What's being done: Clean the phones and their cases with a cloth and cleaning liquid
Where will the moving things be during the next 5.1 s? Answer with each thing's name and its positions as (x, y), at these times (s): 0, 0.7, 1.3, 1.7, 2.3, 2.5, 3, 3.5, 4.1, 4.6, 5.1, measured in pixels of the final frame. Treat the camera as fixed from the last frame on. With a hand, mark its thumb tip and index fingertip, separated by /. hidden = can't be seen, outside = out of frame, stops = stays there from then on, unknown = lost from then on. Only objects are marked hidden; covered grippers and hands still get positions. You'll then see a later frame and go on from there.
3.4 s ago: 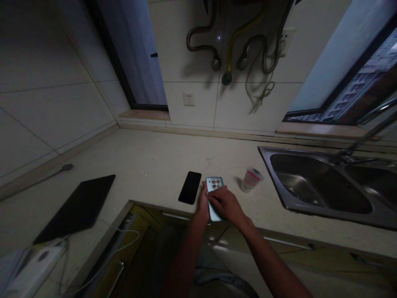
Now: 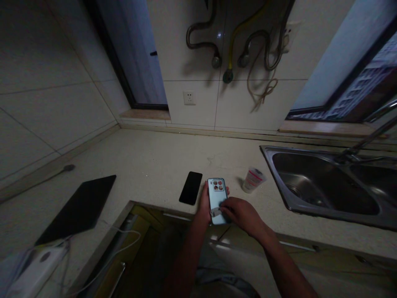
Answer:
small white cleaning wipe: (216, 212) (216, 212) (215, 214) (217, 216) (219, 215) (220, 214) (225, 214) (230, 212) (236, 201) (234, 191) (214, 191)
left hand: (207, 182)/(223, 183) (208, 182)/(221, 184) (206, 182)/(220, 186) (206, 182)/(222, 187) (206, 182)/(219, 185) (208, 182)/(218, 184) (213, 184)/(218, 184) (219, 188)/(217, 189) (216, 186)/(218, 187) (216, 185)/(221, 186) (213, 183)/(218, 185)
right hand: (223, 209)/(221, 211) (222, 214)/(221, 216) (222, 216)/(220, 217) (221, 215)/(221, 219) (222, 216)/(219, 218) (223, 217)/(221, 218) (227, 217)/(224, 219) (230, 215)/(227, 217) (236, 205)/(236, 208) (237, 193)/(236, 192) (218, 198)/(216, 199)

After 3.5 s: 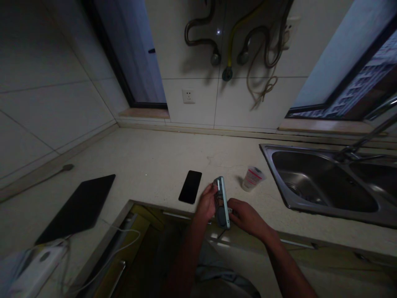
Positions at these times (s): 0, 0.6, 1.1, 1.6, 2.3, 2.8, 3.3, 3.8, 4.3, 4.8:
small white cleaning wipe: (230, 210) (236, 200) (234, 190) (213, 190) (224, 191) (214, 191) (205, 189) (211, 203) (213, 199) (211, 195)
left hand: (218, 187)/(216, 187) (216, 185)/(218, 186) (216, 184)/(221, 185) (213, 182)/(218, 184) (214, 182)/(222, 182) (212, 180)/(221, 183) (205, 179)/(218, 183) (208, 180)/(223, 182) (208, 181)/(222, 182) (209, 180)/(217, 185)
right hand: (230, 214)/(226, 215) (236, 204)/(236, 206) (237, 192)/(236, 191) (218, 197)/(215, 197) (226, 192)/(221, 190) (217, 191)/(213, 187) (210, 199)/(205, 198) (214, 212)/(213, 214) (218, 207)/(215, 206) (211, 196)/(217, 201)

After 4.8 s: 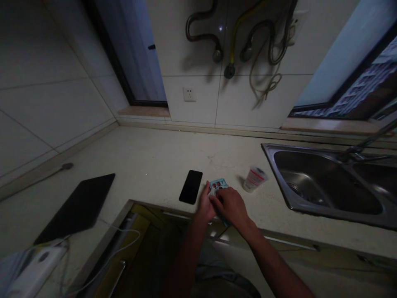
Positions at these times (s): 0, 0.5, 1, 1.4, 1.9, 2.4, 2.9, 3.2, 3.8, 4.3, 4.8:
small white cleaning wipe: (212, 195) (218, 194) (226, 191) (221, 197) (214, 212) (225, 215) (228, 193) (221, 181) (209, 185) (221, 214) (232, 204)
right hand: (212, 196)/(218, 202) (219, 195)/(218, 196) (227, 191)/(225, 191) (223, 196)/(221, 196) (217, 215)/(214, 216) (227, 218)/(224, 218) (229, 193)/(227, 194) (223, 180)/(219, 180) (213, 190)/(207, 188) (226, 219)/(220, 218) (237, 208)/(230, 205)

